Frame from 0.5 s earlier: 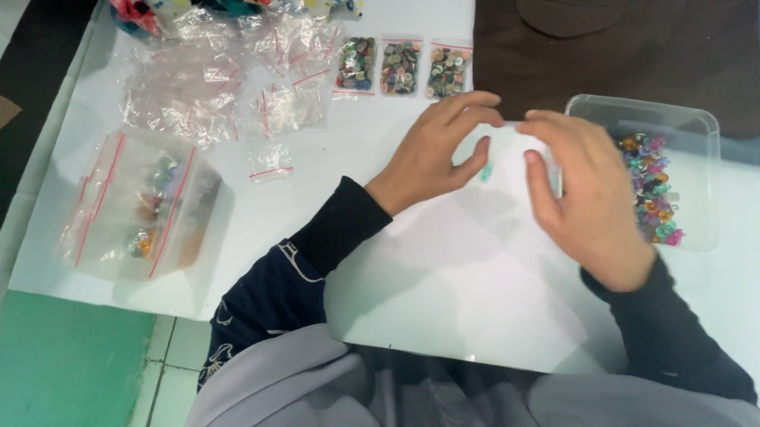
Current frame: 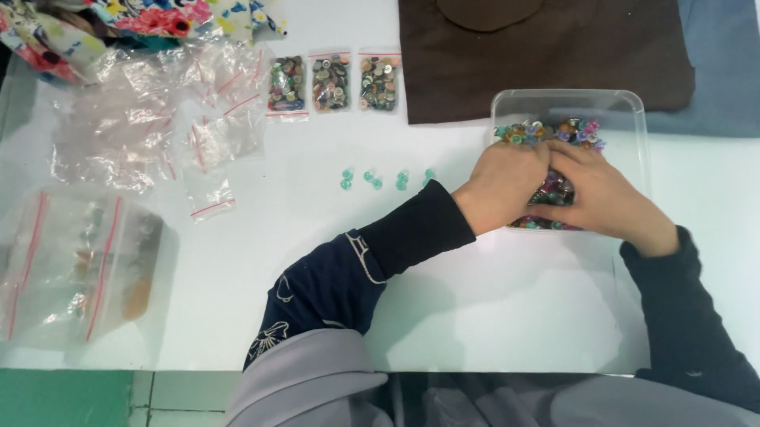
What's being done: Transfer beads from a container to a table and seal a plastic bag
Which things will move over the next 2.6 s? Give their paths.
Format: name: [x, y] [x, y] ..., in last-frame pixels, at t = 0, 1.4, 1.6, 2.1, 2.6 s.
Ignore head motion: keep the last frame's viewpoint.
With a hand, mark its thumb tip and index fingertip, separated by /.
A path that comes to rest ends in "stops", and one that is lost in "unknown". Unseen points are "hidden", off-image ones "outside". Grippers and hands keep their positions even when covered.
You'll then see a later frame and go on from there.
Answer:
left hand: [530, 203]/[536, 159] [516, 163]/[550, 134] [512, 172]/[525, 168] [499, 175]/[524, 165] [542, 161]/[540, 162]
right hand: [524, 218]/[524, 156] [572, 146]/[559, 136] [574, 146]/[562, 131] [542, 185]/[539, 167] [574, 145]/[557, 142]

